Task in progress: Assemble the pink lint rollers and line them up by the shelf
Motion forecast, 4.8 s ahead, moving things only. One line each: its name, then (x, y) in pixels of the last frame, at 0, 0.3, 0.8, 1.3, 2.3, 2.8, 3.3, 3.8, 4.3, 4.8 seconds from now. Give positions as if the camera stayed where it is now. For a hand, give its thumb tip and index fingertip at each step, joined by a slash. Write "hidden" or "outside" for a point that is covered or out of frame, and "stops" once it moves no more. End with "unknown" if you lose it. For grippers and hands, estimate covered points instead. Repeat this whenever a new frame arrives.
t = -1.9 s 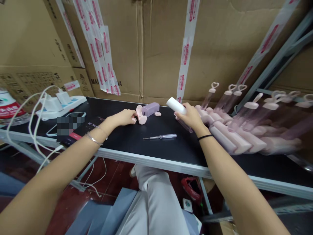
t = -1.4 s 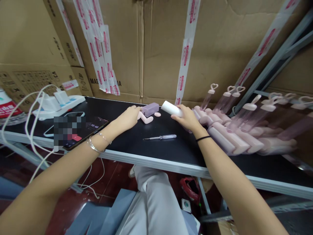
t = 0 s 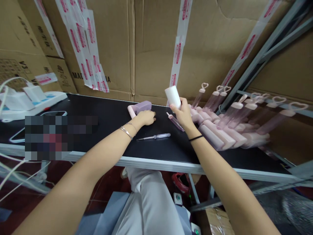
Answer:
white lint roll: (173, 97) (179, 101) (167, 114) (165, 114) (162, 117) stops
pink handle with heart loop: (176, 122) (176, 122) hidden hidden hidden hidden hidden (177, 123) (180, 111) (184, 107)
left hand: (157, 117)/(157, 115) (162, 125)/(162, 121) (155, 122)/(161, 115) (155, 122)/(160, 115) (155, 122)/(159, 117) (155, 122)/(160, 116) (155, 122)/(161, 116) (143, 105)/(145, 101) (137, 96)/(140, 93) (143, 112)/(138, 103)
right hand: (170, 105)/(174, 99) (172, 106)/(184, 92) (162, 118)/(171, 103) (160, 119)/(168, 104) (161, 113)/(160, 98) (162, 111)/(158, 100) (161, 112)/(158, 101) (172, 115)/(173, 112) (176, 115)/(177, 112) (184, 104)/(181, 103)

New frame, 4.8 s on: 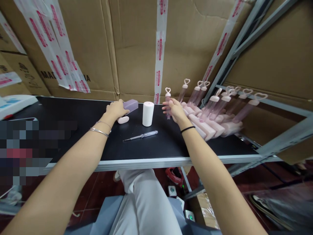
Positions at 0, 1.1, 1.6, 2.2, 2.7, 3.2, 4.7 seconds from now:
white lint roll: (148, 114) (148, 114) (148, 114) (154, 108) (156, 111) (153, 110) (163, 101)
pink roller bracket: (122, 120) (122, 120) (122, 120) (126, 107) (131, 103) (133, 107) (156, 99)
translucent purple roller cover: (130, 106) (109, 93) (115, 100) (108, 103) stops
pink handle with heart loop: (168, 104) (167, 117) hidden hidden hidden hidden hidden
left hand: (129, 112)/(124, 103) (109, 90)/(101, 87) (119, 104)/(113, 102) (132, 105)/(131, 106) (130, 87)/(140, 99) (140, 92)/(143, 99) (158, 118)/(155, 115)
right hand: (169, 101)/(166, 100) (164, 119)/(165, 117) (150, 112)/(152, 103) (148, 113)/(152, 107) (153, 107)/(158, 99) (148, 116)/(151, 108) (160, 102)/(166, 99)

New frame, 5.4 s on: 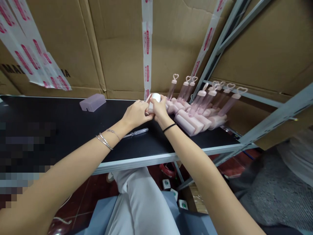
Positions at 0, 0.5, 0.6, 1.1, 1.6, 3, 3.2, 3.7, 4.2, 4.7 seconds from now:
white lint roll: (154, 102) (153, 102) (154, 101) (154, 101) (137, 111) (134, 102) (132, 101) (139, 105) (140, 103) (142, 104)
pink roller bracket: (148, 100) (146, 100) (146, 99) (148, 97) (131, 110) (128, 100) (125, 98) (131, 101) (133, 100) (135, 100)
translucent purple roller cover: (93, 102) (93, 102) (93, 102) (93, 102) (99, 90) (145, 115) (149, 111) (145, 108) (148, 103) (149, 103)
left hand: (151, 116)/(146, 116) (149, 117)/(145, 105) (149, 117)/(142, 98) (146, 113)/(142, 97) (104, 96)/(95, 92) (132, 103)/(129, 104) (130, 102)/(126, 103) (136, 106)/(134, 102) (138, 104)/(136, 101) (140, 104)/(138, 100)
right hand: (151, 100)/(158, 95) (151, 98)/(158, 94) (153, 96)/(162, 93) (154, 96)/(165, 93) (131, 111)/(140, 96) (140, 107)/(140, 97) (151, 104)/(150, 101) (143, 102)/(145, 99) (146, 99)/(151, 92) (147, 98)/(152, 92)

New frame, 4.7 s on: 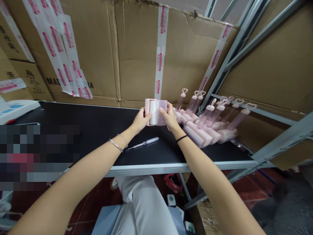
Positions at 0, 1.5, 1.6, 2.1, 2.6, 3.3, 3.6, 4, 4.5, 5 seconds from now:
white lint roll: (154, 112) (140, 107) (136, 107) (141, 114) (140, 115) (140, 115) (140, 114) (140, 114) (168, 115) (169, 119)
pink roller bracket: (148, 108) (146, 111) (143, 110) (147, 111) (146, 112) (144, 113) (144, 112) (144, 111) (170, 108) (170, 113)
translucent purple roller cover: (162, 112) (136, 106) (133, 104) (136, 106) (134, 106) (134, 107) (134, 105) (134, 106) (167, 117) (167, 121)
pink handle with heart loop: hidden (164, 122) (165, 121) (169, 107) (166, 107) (167, 108) (168, 107) (168, 106) (179, 99) (178, 102)
clear-handled screwdriver: (144, 143) (144, 143) (144, 143) (144, 143) (144, 143) (144, 143) (144, 143) (144, 143) (144, 143) (134, 118)
left hand: (152, 113)/(150, 109) (146, 103)/(145, 108) (138, 101)/(141, 106) (143, 102)/(145, 108) (144, 103)/(144, 106) (147, 104)/(144, 104) (148, 103)/(145, 104) (147, 101)/(146, 105) (152, 143)/(149, 131) (133, 119)/(134, 119)
right hand: (159, 108)/(163, 102) (163, 122)/(164, 118) (164, 125)/(165, 121) (168, 102)/(172, 106) (164, 104)/(169, 104) (164, 103)/(169, 105) (167, 102)/(171, 103) (165, 103)/(170, 104) (169, 110)/(172, 109) (170, 114)/(176, 110)

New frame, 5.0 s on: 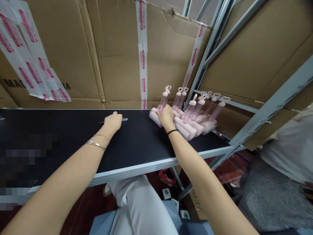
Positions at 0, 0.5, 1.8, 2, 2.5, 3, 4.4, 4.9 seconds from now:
white lint roll: (156, 117) (156, 117) (145, 120) (145, 120) (156, 120) (156, 120) (141, 120) (130, 112)
pink roller bracket: (156, 112) (156, 111) (144, 115) (144, 114) (163, 116) (163, 116) (141, 114) (135, 109)
translucent purple roller cover: (155, 119) (155, 119) (145, 122) (144, 122) (154, 122) (154, 122) (141, 122) (125, 112)
pink handle with heart loop: (164, 100) (164, 99) (151, 101) (150, 100) (156, 100) (156, 100) (145, 101) (148, 102)
clear-handled screwdriver: (120, 120) (115, 115) (104, 113) (102, 107) (117, 106) (194, 129) (210, 138) (210, 138)
left hand: (120, 121)/(121, 120) (120, 118)/(118, 116) (115, 117)/(109, 117) (110, 113)/(107, 108) (114, 111)/(115, 112) (204, 141)/(198, 130) (130, 117)/(126, 113) (139, 115)/(135, 113)
right hand: (157, 112)/(163, 108) (158, 109)/(167, 103) (147, 114)/(149, 114) (147, 114)/(147, 114) (150, 110)/(152, 103) (206, 134)/(205, 130) (140, 116)/(143, 113) (137, 107)/(135, 110)

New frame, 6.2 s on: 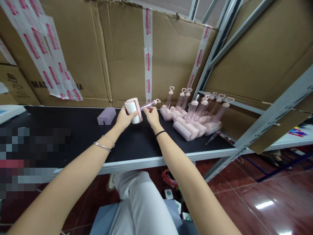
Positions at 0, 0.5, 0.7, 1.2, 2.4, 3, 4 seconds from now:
white lint roll: (132, 112) (133, 112) (132, 117) (135, 119) (130, 111) (130, 109) (132, 115)
pink roller bracket: (138, 109) (138, 110) (138, 110) (137, 110) (136, 120) stops
clear-handled screwdriver: (212, 138) (212, 138) (212, 138) (212, 138) (212, 138) hidden (159, 124)
left hand: (139, 112)/(132, 107) (133, 117)/(133, 108) (133, 120)/(134, 112) (131, 119)/(136, 116) (136, 116)/(133, 103) (136, 113)/(132, 101) (137, 119)/(136, 111)
right hand: (144, 108)/(147, 107) (142, 113)/(136, 107) (138, 115)/(135, 114) (139, 121)/(134, 117) (150, 106)/(148, 106) (211, 142)/(206, 143) (141, 117)/(140, 117)

